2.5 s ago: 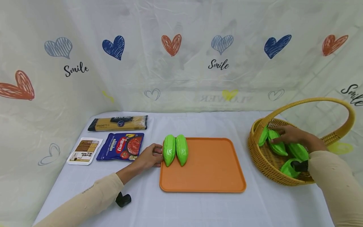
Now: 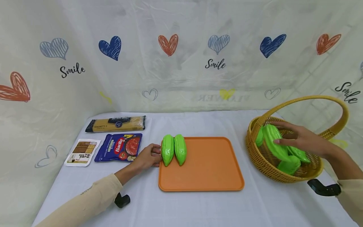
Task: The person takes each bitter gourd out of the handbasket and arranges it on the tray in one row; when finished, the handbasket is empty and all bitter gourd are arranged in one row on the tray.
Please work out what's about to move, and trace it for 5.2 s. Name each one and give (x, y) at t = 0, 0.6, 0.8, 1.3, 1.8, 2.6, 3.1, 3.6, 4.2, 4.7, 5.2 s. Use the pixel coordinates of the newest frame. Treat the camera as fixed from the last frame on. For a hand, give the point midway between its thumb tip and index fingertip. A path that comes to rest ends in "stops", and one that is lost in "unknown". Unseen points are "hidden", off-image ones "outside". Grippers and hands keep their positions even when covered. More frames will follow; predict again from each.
green bitter gourd: (275, 143) (270, 151) (265, 155) (248, 160) (232, 159) (215, 155) (205, 155) (198, 152) (194, 149) stops
right hand: (278, 132) (272, 141) (267, 146) (248, 150) (231, 151) (216, 146) (207, 146) (201, 142) (197, 140) stops

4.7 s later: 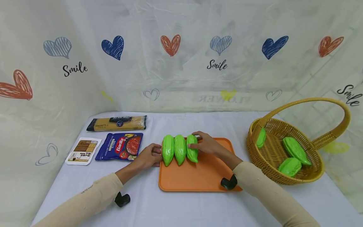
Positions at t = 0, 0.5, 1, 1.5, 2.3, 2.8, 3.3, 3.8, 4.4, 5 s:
right hand: (195, 139) (195, 140) (198, 138) (204, 137) (221, 141) (237, 148) (261, 151) (276, 135) (270, 128) (270, 128)

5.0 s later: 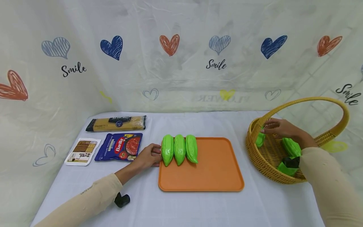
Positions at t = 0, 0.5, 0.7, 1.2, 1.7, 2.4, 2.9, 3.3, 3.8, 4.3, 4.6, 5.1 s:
green bitter gourd: (260, 138) (260, 139) (260, 139) (261, 141) (263, 140) (271, 137) (276, 139) (280, 141) (282, 147) (273, 149) (264, 147) (247, 149)
right hand: (269, 127) (266, 131) (265, 131) (265, 135) (267, 134) (274, 132) (277, 132) (282, 136) (285, 142) (276, 144) (268, 145) (255, 152)

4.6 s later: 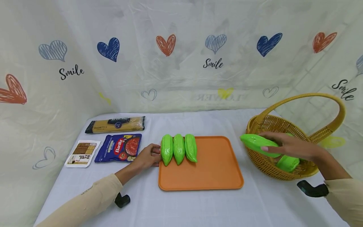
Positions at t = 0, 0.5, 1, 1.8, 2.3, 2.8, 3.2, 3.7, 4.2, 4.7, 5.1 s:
green bitter gourd: (260, 144) (244, 147) (232, 152) (221, 154) (217, 152) (214, 150) (211, 149) (207, 148) (203, 147) stops
right hand: (266, 143) (253, 149) (238, 148) (225, 145) (222, 143) (218, 139) (214, 139) (209, 138) (205, 137) stops

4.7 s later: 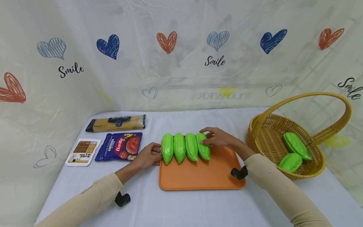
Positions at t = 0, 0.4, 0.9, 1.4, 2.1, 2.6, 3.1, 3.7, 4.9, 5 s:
right hand: (205, 138) (205, 137) (209, 135) (219, 134) (238, 141) (252, 148) (268, 148) (277, 136) (284, 128) (284, 128)

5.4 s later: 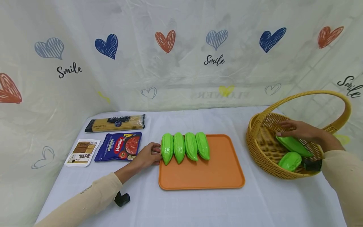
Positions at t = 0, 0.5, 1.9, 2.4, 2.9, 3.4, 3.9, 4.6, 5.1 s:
green bitter gourd: (294, 145) (294, 144) (290, 139) (288, 138) (286, 140) (283, 145) (282, 158) (275, 167) (262, 167)
right hand: (284, 129) (287, 133) (286, 128) (287, 124) (285, 125) (282, 128) (280, 139) (269, 146) (256, 147)

